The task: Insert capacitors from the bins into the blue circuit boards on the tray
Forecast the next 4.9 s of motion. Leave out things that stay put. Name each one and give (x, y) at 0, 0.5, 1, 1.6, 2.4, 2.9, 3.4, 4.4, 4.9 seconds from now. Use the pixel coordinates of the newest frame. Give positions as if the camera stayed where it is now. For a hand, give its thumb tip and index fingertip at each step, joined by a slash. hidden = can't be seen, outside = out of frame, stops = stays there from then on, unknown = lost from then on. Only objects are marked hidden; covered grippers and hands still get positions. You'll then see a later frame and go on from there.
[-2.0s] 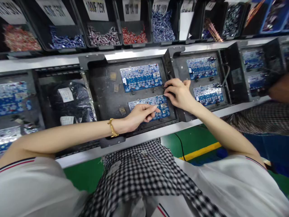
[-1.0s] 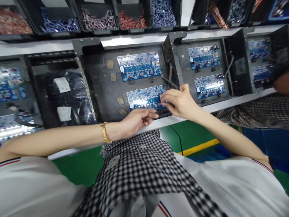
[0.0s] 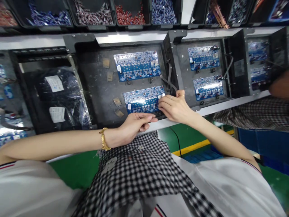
bunch of small blue capacitors: hidden hidden hidden hidden hidden hidden outside (125, 95) (125, 90)
left hand: (153, 117)/(156, 117) (153, 112)/(151, 117) (133, 95)/(138, 101) (137, 90)/(140, 92) outside outside outside (129, 86)/(134, 90) (128, 84)/(131, 83)
right hand: (160, 106)/(161, 107) (157, 108)/(159, 108) (151, 108)/(151, 110) (148, 104)/(150, 105) (145, 91)/(146, 94) (140, 111)/(140, 114) (140, 111)/(140, 113) (133, 82)/(135, 85) (127, 71)/(133, 75)

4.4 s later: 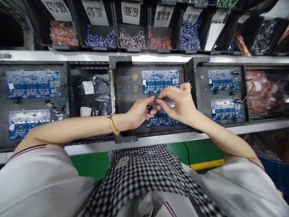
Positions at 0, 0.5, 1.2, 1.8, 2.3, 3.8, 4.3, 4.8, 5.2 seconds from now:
bunch of small blue capacitors: (149, 107) (148, 103) (151, 100) (159, 96) (162, 94) hidden hidden hidden hidden
bunch of small blue capacitors: hidden hidden hidden hidden hidden hidden (110, 38) (85, 8) (149, 102)
left hand: (154, 100)/(159, 105) (151, 97)/(155, 97) (153, 94)/(157, 95) (159, 96)/(161, 96) (161, 93)/(165, 93) (151, 49)/(155, 59) (112, 40)/(111, 40) outside (152, 93)/(156, 101)
right hand: (159, 98)/(159, 100) (152, 86)/(155, 89) (158, 91)/(158, 93) (164, 86)/(163, 88) (168, 90)/(165, 92) (177, 81)/(175, 83) (174, 86)/(174, 88) (173, 86)/(172, 88) (171, 87)/(171, 88)

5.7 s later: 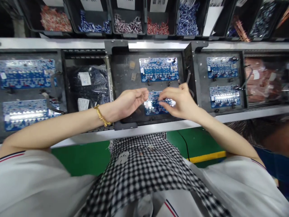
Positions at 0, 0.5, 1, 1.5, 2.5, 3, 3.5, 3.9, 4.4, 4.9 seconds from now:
bunch of small dark purple capacitors: hidden hidden hidden hidden hidden hidden hidden (165, 95) (163, 102) (162, 99)
left hand: (145, 92)/(150, 91) (147, 91)/(151, 89) (157, 94)/(159, 103) (160, 88)/(162, 95) (173, 81)/(171, 87) (133, 36)/(137, 44) unknown
right hand: (159, 102)/(159, 103) (156, 109)/(157, 110) (160, 100)/(159, 98) (165, 107)/(166, 108) (178, 96)/(177, 97) (177, 106)/(176, 108) (176, 107)/(176, 108) (174, 88)/(172, 89) (177, 91)/(175, 93) (175, 92)/(175, 94)

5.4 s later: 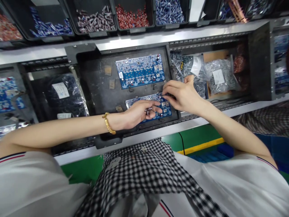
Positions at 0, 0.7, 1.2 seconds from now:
bunch of small dark purple capacitors: (148, 112) (147, 105) (141, 81)
left hand: (154, 102)/(160, 105) (154, 94)/(157, 104) (145, 74)/(151, 73)
right hand: (166, 94)/(163, 96) (165, 94)/(163, 97) (153, 61)/(151, 65)

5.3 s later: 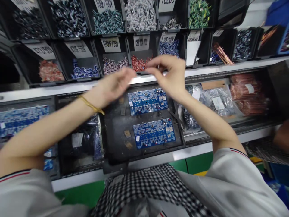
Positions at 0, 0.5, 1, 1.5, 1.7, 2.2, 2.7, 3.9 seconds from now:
right hand: (149, 69)/(145, 70) (158, 87)/(156, 87) (162, 88)/(158, 91) (162, 88)/(160, 92) (162, 88)/(161, 92) (167, 109)/(166, 110) (169, 118)/(167, 121) (170, 118)/(168, 121)

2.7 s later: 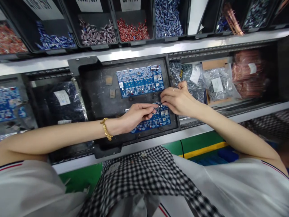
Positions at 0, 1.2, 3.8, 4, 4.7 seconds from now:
left hand: (157, 108)/(159, 109) (159, 108)/(156, 118) outside (128, 64)/(135, 67) (147, 79)/(152, 88)
right hand: (164, 100)/(163, 103) (166, 100)/(164, 103) (156, 60)/(155, 67) (156, 61)/(154, 67) (160, 62)/(158, 67)

